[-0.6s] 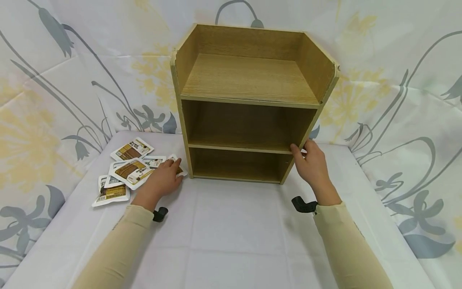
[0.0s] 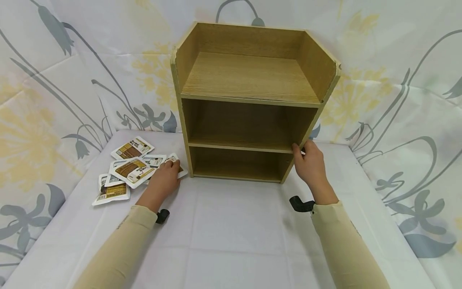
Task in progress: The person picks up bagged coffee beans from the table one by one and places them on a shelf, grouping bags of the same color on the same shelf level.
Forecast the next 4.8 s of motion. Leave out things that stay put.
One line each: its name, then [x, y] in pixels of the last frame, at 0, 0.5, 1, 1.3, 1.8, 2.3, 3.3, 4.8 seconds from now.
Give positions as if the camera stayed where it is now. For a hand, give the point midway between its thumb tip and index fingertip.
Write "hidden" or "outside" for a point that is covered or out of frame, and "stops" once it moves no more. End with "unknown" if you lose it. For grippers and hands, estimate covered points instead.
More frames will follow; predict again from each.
white and yellow coffee bag: [172, 168] [174, 167] [172, 164] [170, 160] [166, 158] [162, 152] [157, 140] [188, 103]
left hand: [181, 169] [179, 172] [175, 168] [172, 162] [165, 156] [159, 149] [150, 135] [175, 97]

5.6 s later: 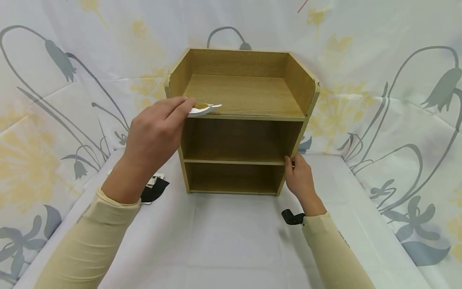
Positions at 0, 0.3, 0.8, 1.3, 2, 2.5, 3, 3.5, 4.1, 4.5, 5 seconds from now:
white and yellow coffee bag: [199, 108] [204, 107] [208, 103] [209, 100] [209, 95] stops
left hand: [189, 105] [198, 107] [205, 107] [209, 105] [213, 101] [217, 100] [214, 98] [207, 98] [181, 104] [164, 110] [157, 120]

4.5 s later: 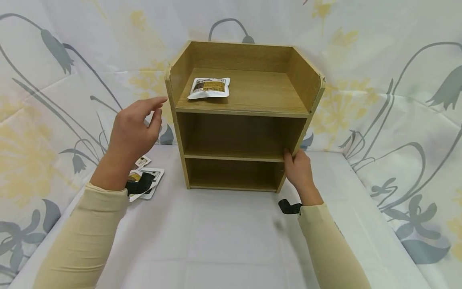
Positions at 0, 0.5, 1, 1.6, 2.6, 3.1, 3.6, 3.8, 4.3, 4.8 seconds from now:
left hand: [165, 105] [157, 115] [156, 129] [153, 143] [157, 166] [156, 175] [152, 181] [151, 186] [148, 188] [143, 181]

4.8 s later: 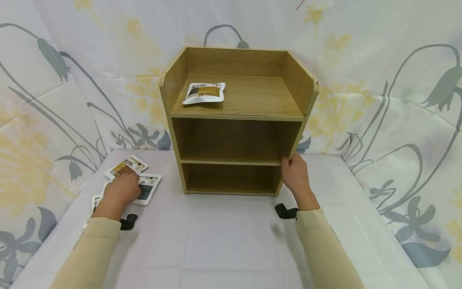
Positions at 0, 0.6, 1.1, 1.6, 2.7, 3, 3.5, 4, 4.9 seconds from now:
white and yellow coffee bag: [134, 184] [131, 176] [131, 172] [130, 170] [139, 171] [143, 171] [151, 171] [165, 178] [194, 176]
left hand: [139, 186] [135, 176] [131, 171] [129, 166] [141, 165] [144, 165] [151, 164] [168, 168] [196, 165]

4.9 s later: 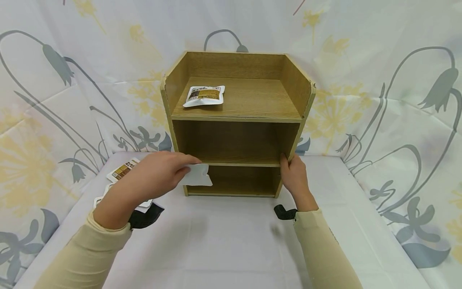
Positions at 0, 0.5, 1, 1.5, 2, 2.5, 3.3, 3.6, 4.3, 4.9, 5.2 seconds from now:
white and yellow coffee bag: [194, 175] [208, 167] [221, 152] [232, 141] [246, 125] [254, 106] [261, 100] stops
left hand: [196, 166] [209, 159] [221, 145] [231, 134] [244, 118] [253, 97] [262, 95] [261, 95] [265, 99] [269, 103] [270, 104]

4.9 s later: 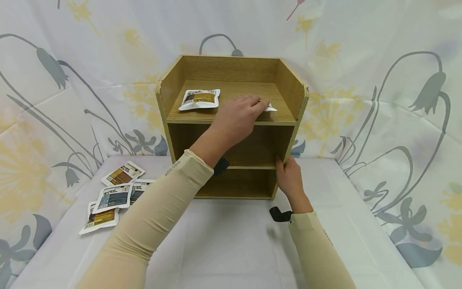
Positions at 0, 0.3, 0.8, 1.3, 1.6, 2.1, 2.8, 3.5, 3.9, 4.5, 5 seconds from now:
left hand: [263, 106] [265, 107] [265, 107] [265, 107] [265, 106] [262, 107] [251, 113] [240, 124] [233, 130] [219, 144] [210, 152]

